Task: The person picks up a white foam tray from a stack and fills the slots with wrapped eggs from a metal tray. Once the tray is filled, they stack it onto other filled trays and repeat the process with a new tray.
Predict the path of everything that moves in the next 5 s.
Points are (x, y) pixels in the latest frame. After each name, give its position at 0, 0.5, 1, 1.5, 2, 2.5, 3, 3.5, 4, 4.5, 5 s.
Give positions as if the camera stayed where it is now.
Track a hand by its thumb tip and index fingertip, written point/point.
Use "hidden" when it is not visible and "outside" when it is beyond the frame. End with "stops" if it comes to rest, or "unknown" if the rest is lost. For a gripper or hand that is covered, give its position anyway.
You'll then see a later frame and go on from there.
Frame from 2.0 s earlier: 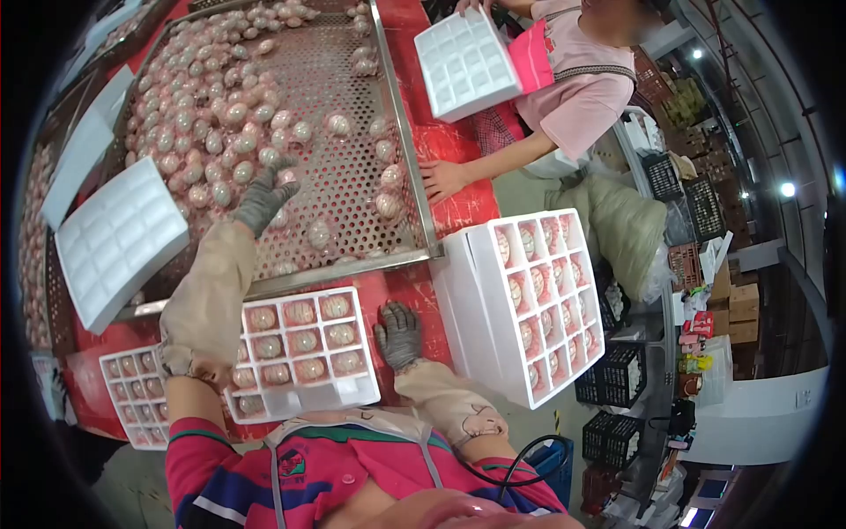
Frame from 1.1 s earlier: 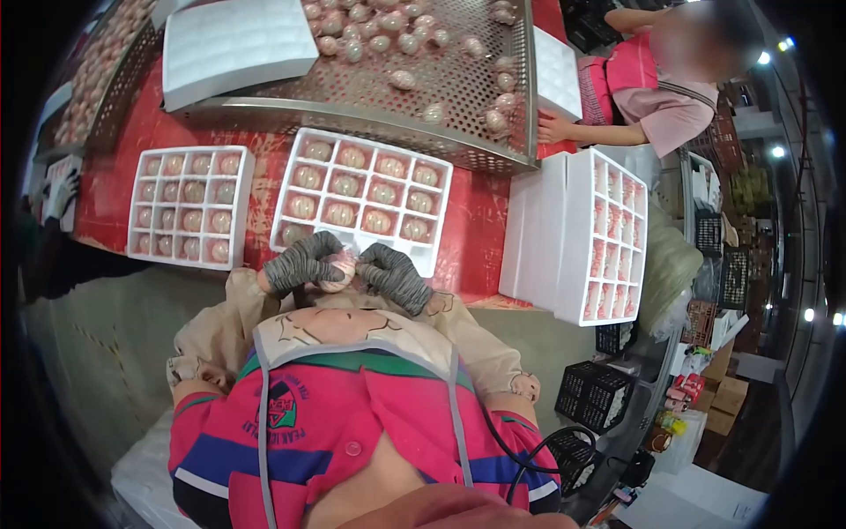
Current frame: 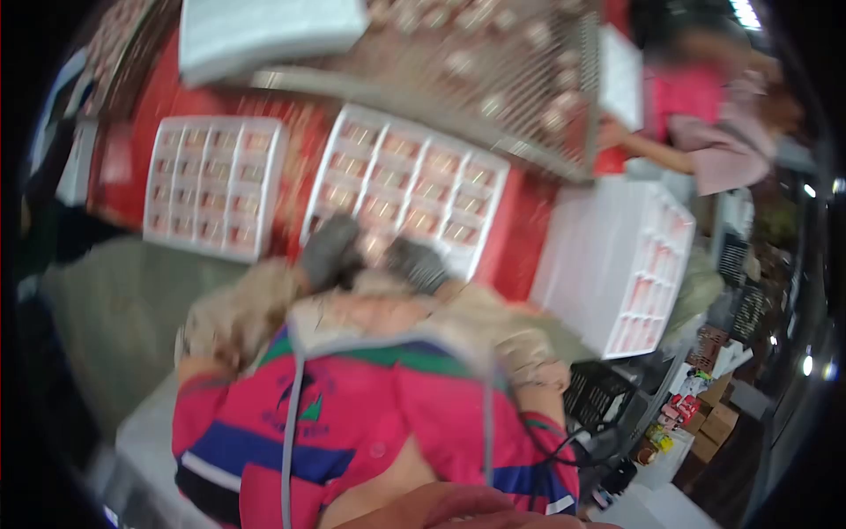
wrapped egg: (459, 63) (459, 63) (459, 63) (456, 60) (472, 75) (416, 258) (412, 252) stops
wrapped egg: (493, 106) (493, 106) (493, 106) (493, 106) (493, 106) (493, 106) (493, 106) (493, 106) (489, 109) (477, 232) (449, 263)
left hand: (358, 255)/(357, 237) (359, 249)/(360, 230) (361, 240)/(358, 233) (361, 245)/(357, 238) (361, 246)/(356, 235) (405, 273)/(409, 246) (400, 262)/(405, 240) (401, 251)/(400, 247) (405, 248)/(400, 249) (424, 253)/(426, 230) (435, 265)/(444, 255)
right hand: (389, 258)/(396, 253) (390, 250)/(393, 241) (387, 246)/(389, 236) (464, 73)/(465, 51) (470, 91)/(466, 72) (423, 282)/(431, 253) (422, 267)/(434, 254) (438, 216)/(443, 210) (501, 118)/(504, 100) (464, 243)/(492, 219) (467, 275)/(478, 261)

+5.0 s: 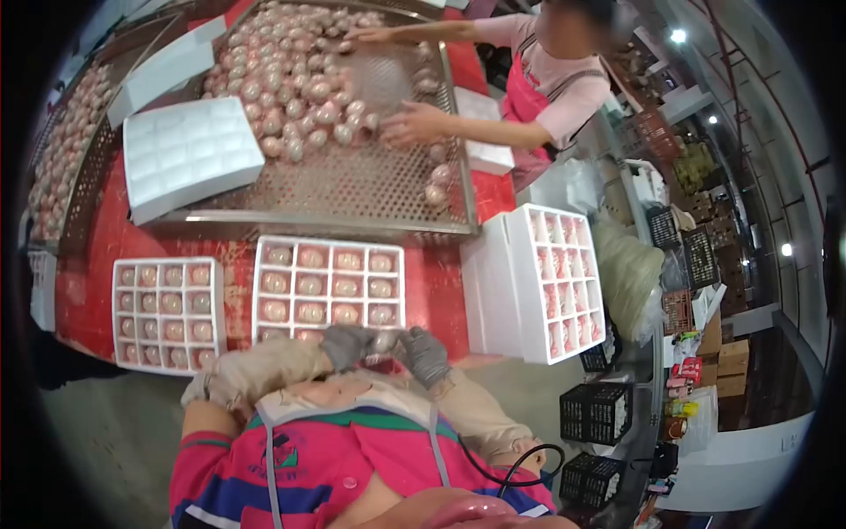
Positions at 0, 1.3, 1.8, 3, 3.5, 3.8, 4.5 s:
white foam tray: (329, 298) (329, 298) (330, 296) (187, 309) (160, 312) (159, 307) (140, 300)
wrapped egg: (312, 340) (312, 340) (312, 340) (161, 370) (133, 359) (130, 353) hidden
wrapped egg: (347, 338) (347, 338) (347, 338) (196, 370) (159, 362) (156, 354) hidden
wrapped egg: (383, 343) hidden (382, 340) (247, 360) (199, 364) (195, 356) (195, 355)
left hand: (369, 346)/(375, 336) (372, 341)/(369, 342) (290, 302)/(276, 275) (118, 319)/(110, 297) (110, 310)/(107, 294) (105, 310)/(105, 298) (152, 163)/(145, 167)
right hand: (397, 344)/(402, 330) (394, 340)/(396, 341) (402, 318)/(406, 304) (250, 327)/(249, 315) (203, 335)/(205, 327) (201, 326)/(197, 314) (336, 328)/(333, 313)

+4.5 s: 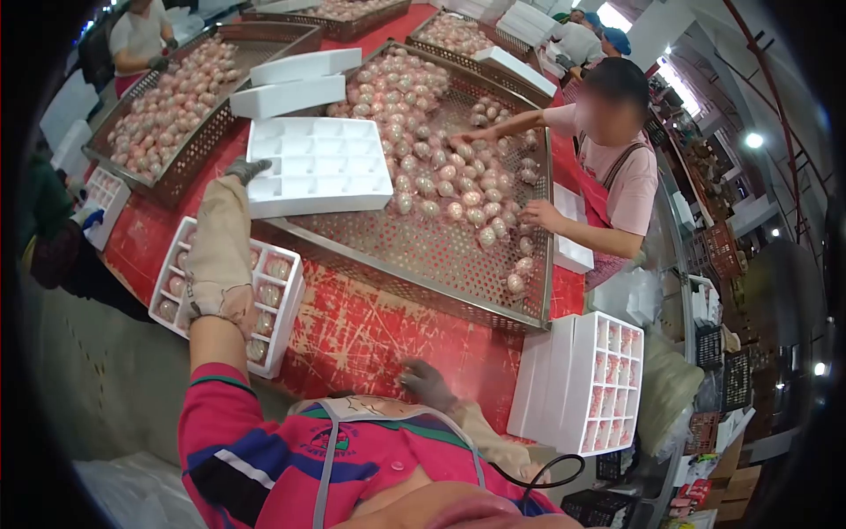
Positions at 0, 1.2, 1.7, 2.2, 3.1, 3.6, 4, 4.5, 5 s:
white foam tray: (317, 164) (391, 343) stops
wrapped egg: hidden hidden hidden hidden hidden hidden (450, 201) (435, 352) (458, 323)
left hand: (268, 163)/(257, 163) (351, 301)/(349, 264) (410, 135)/(395, 115) (400, 157)/(399, 151) (450, 162)/(451, 150) (427, 224)/(436, 214) (449, 210)/(453, 191) (432, 359)/(430, 339) (448, 328)/(450, 317)
right hand: (402, 377)/(401, 363) (459, 364)/(476, 347) (466, 274)/(475, 263) (465, 273)/(470, 267) (464, 284)/(468, 278) (467, 276)/(471, 271) (463, 280)/(470, 277) (437, 355)/(441, 344) (461, 328)/(471, 313)

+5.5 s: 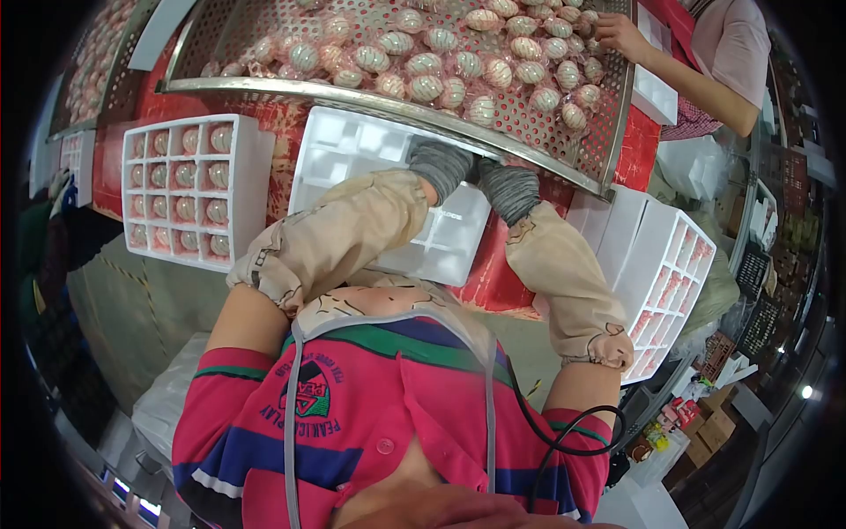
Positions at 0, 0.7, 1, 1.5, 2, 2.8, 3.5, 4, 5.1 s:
wrapped egg: hidden hidden hidden hidden hidden (443, 174) (430, 155) (426, 153) hidden
left hand: (471, 152)/(466, 143) (449, 96)/(448, 71) unknown
right hand: (484, 155)/(489, 142) (514, 145)/(501, 135) (482, 162)/(493, 150) (484, 167)/(493, 151) (476, 196)/(484, 189) (476, 196)/(479, 184) (437, 148)/(448, 123) (434, 151)/(445, 136) (386, 153)/(401, 136)

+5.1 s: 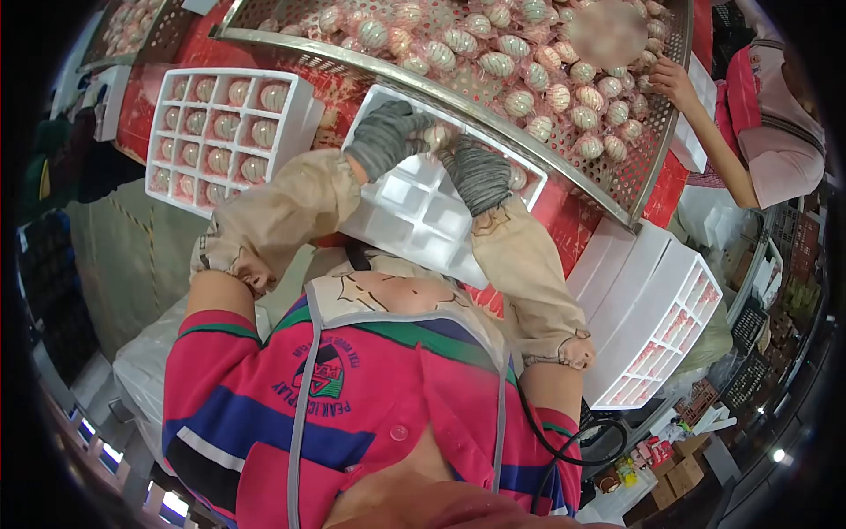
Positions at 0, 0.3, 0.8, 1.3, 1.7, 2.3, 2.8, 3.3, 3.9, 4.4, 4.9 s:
wrapped egg: (435, 136) (436, 136) (429, 132) (428, 131) (475, 161) stops
wrapped egg: hidden hidden hidden hidden (394, 118) (386, 114) (408, 127) (433, 142) stops
wrapped egg: hidden hidden hidden hidden hidden hidden hidden hidden hidden (476, 174) (419, 177)
left hand: (425, 145)/(428, 121) (420, 138)/(426, 121) (463, 89)/(466, 73) (433, 41)/(433, 28) (378, 118)/(375, 122) (369, 126)/(377, 100) (373, 121)/(370, 107) (387, 135)/(382, 127) (412, 143)/(410, 134) (442, 213)/(451, 163) (402, 196)/(404, 151)
right hand: (440, 147)/(457, 133) (444, 139)/(455, 118) (441, 131)/(450, 121) (445, 129)/(456, 115) (430, 150)/(440, 135) (397, 126)/(406, 111) (389, 110)/(389, 100) (565, 132)/(572, 118) (533, 128)/(541, 114) (477, 178)/(487, 157) (433, 193)/(436, 201)

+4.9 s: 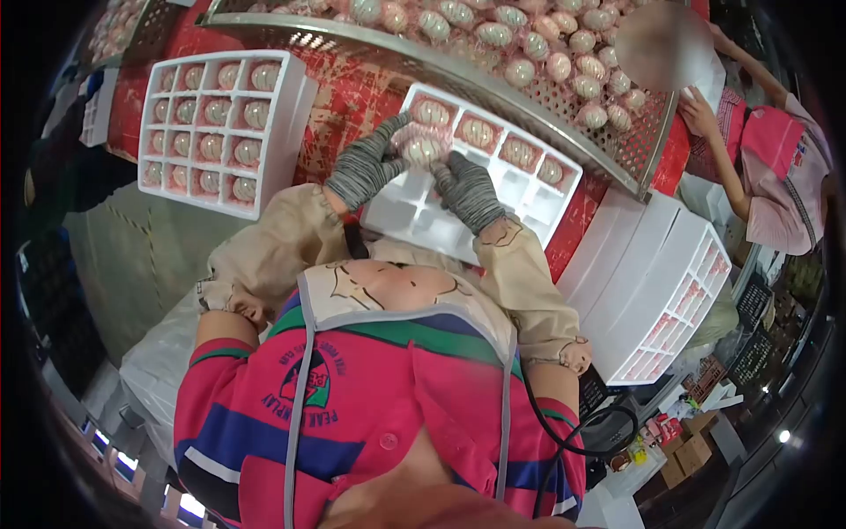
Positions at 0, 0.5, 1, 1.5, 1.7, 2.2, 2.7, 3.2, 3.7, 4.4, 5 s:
wrapped egg: hidden hidden hidden (533, 60) (549, 100) (471, 172) (467, 166) (466, 163) (466, 163) (490, 165) hidden
wrapped egg: hidden hidden hidden hidden hidden hidden (541, 62) (541, 62) (548, 94) (556, 153) (511, 186)
left hand: (404, 169)/(404, 122) (402, 151)/(407, 132) (393, 142)/(388, 142) (401, 147)/(401, 133) (401, 153)/(402, 134) (423, 161)/(424, 138) (449, 175)/(455, 150) (453, 161)/(450, 148) (514, 73)/(539, 68) (541, 144)/(555, 128) (498, 192)/(503, 176)
right hand: (437, 164)/(439, 173) (427, 156)/(433, 151) (489, 87)/(496, 88) (530, 64)/(543, 59) (531, 116)/(553, 80) (476, 190)/(481, 150) (475, 180)/(485, 164) (474, 177)/(472, 170) (464, 185)/(468, 171) (564, 187)/(564, 162) (515, 201)/(529, 194)

